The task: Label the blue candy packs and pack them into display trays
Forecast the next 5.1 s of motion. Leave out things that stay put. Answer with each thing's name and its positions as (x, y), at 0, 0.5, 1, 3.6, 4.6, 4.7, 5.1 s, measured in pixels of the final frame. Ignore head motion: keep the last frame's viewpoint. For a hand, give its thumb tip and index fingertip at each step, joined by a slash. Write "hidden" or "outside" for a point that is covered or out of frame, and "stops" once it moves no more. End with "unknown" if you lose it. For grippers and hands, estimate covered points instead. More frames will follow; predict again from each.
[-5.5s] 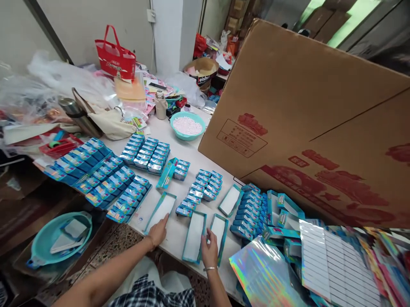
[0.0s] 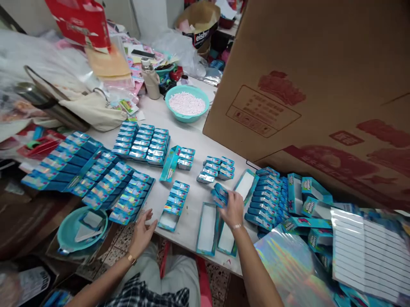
teal display tray: (173, 208) (172, 212) (169, 211) (97, 198) stops
teal display tray: (170, 164) (170, 164) (170, 164) (169, 185) (179, 206) stops
row of blue candy packs: (176, 197) (176, 197) (178, 197) (102, 186) stops
small bunch of blue candy packs: (220, 195) (161, 228) (164, 224) (87, 214) stops
small bunch of blue candy packs: (186, 159) (186, 159) (186, 159) (186, 159) (188, 159) (187, 160) (177, 187)
left hand: (157, 218)/(153, 208) (155, 225)/(162, 214) (156, 229)/(161, 212) (133, 232)/(140, 226) (184, 166)/(191, 151) (184, 165)/(189, 150) (172, 196)/(175, 172)
right hand: (220, 204)/(225, 191) (167, 240)/(168, 219) (167, 230)/(165, 211) (172, 197)/(178, 193) (203, 184)/(206, 157) (203, 185)/(207, 158) (202, 183)/(209, 169)

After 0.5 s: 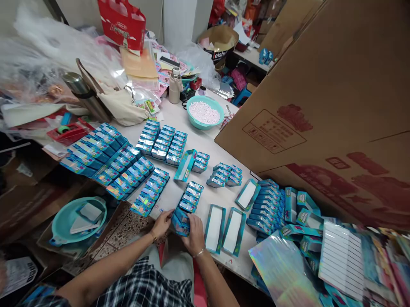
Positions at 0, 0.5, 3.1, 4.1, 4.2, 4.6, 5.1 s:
teal display tray: (186, 209) (187, 207) (130, 186) stops
teal display tray: (185, 165) (185, 165) (185, 184) (191, 204) stops
row of blue candy packs: (191, 197) (191, 196) (133, 176) stops
small bunch of blue candy packs: (180, 222) (181, 219) (122, 200) stops
small bunch of blue candy packs: (201, 162) (201, 162) (201, 162) (204, 163) (203, 163) (200, 186) (198, 193)
left hand: (170, 220)/(175, 210) (171, 224)/(176, 208) (160, 221)/(161, 218) (200, 169)/(208, 155) (201, 168)/(207, 155) (195, 193)/(201, 172) (192, 203)/(201, 184)
right hand: (185, 233)/(188, 214) (184, 225)/(185, 207) (192, 194)/(194, 192) (215, 187)/(220, 163) (215, 188)/(221, 164) (215, 186)/(222, 174) (215, 188)/(221, 168)

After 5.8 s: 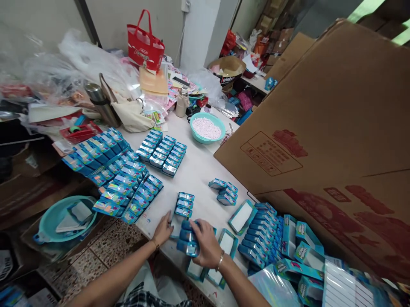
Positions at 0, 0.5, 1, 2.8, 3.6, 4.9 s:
teal display tray: (181, 219) (182, 217) (181, 214) (172, 205) stops
teal display tray: (199, 260) (199, 260) (199, 260) (205, 246) (194, 221) (196, 205)
teal display tray: (224, 253) (224, 253) (224, 253) (224, 253) (216, 231) (211, 242)
small bunch of blue candy packs: (184, 205) (184, 205) (185, 198) (178, 192) stops
small bunch of blue candy packs: (188, 239) (177, 225) (179, 222) (168, 214) stops
left hand: (172, 225)/(170, 209) (169, 228)/(173, 215) (173, 236)/(174, 215) (186, 244)/(182, 234) (196, 211)/(197, 200) (249, 256)/(257, 238)
right hand: (196, 254)/(190, 221) (179, 243)/(173, 216) (178, 238)/(173, 219) (212, 237)/(224, 231) (208, 236)/(210, 227) (263, 238)/(268, 235)

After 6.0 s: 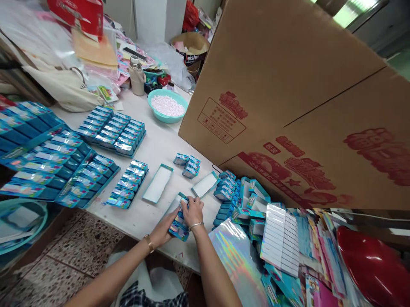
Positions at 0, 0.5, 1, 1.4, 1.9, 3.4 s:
teal display tray: (174, 213) (171, 216) (172, 216) (174, 216) hidden (172, 222)
row of blue candy packs: (181, 222) (169, 220) (169, 220) (173, 220) (170, 224) (158, 163)
small bunch of blue candy packs: (190, 170) (190, 170) (190, 170) (190, 170) (190, 170) (183, 203)
left hand: (178, 232)/(181, 209) (164, 231)/(169, 209) (165, 232)/(168, 207) (164, 234)/(166, 207) unknown
right hand: (184, 201)/(186, 198) (178, 201)/(178, 201) (181, 203)/(183, 200) (181, 199)/(179, 205) (178, 204)/(176, 209) (181, 212)/(187, 193)

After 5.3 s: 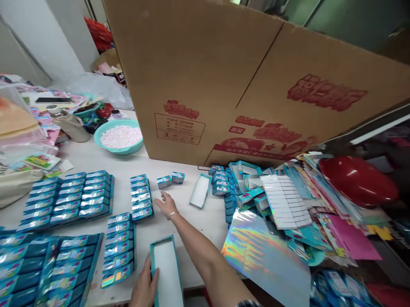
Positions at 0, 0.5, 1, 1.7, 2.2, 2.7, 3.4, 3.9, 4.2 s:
teal display tray: (167, 273) (182, 257) stops
teal display tray: (200, 191) (200, 191) (202, 202) (204, 231) (211, 237) (209, 240) (207, 245) stops
small bunch of blue candy packs: (220, 185) (221, 184) (222, 187) (215, 215) (209, 245) (210, 265) (209, 256) stops
pair of blue candy packs: hidden hidden (218, 173) (218, 173) (218, 173) (218, 173) (216, 175) (207, 193) (211, 204)
blue candy pack: (164, 182) (164, 182) (164, 182) (164, 182) (164, 182) (164, 182) (164, 182) (178, 190) (183, 186)
left hand: (156, 268)/(154, 250) (189, 220)/(182, 207) (201, 221)/(205, 220) (204, 272)/(207, 255) (205, 265)/(207, 265) unknown
right hand: (157, 200)/(162, 191) (222, 191)/(220, 172) (221, 195)/(218, 178) (220, 226)/(214, 202) (213, 260)/(206, 228) (200, 242)/(203, 244) (221, 178)/(213, 165) (214, 196)/(208, 185) (216, 211)/(212, 193)

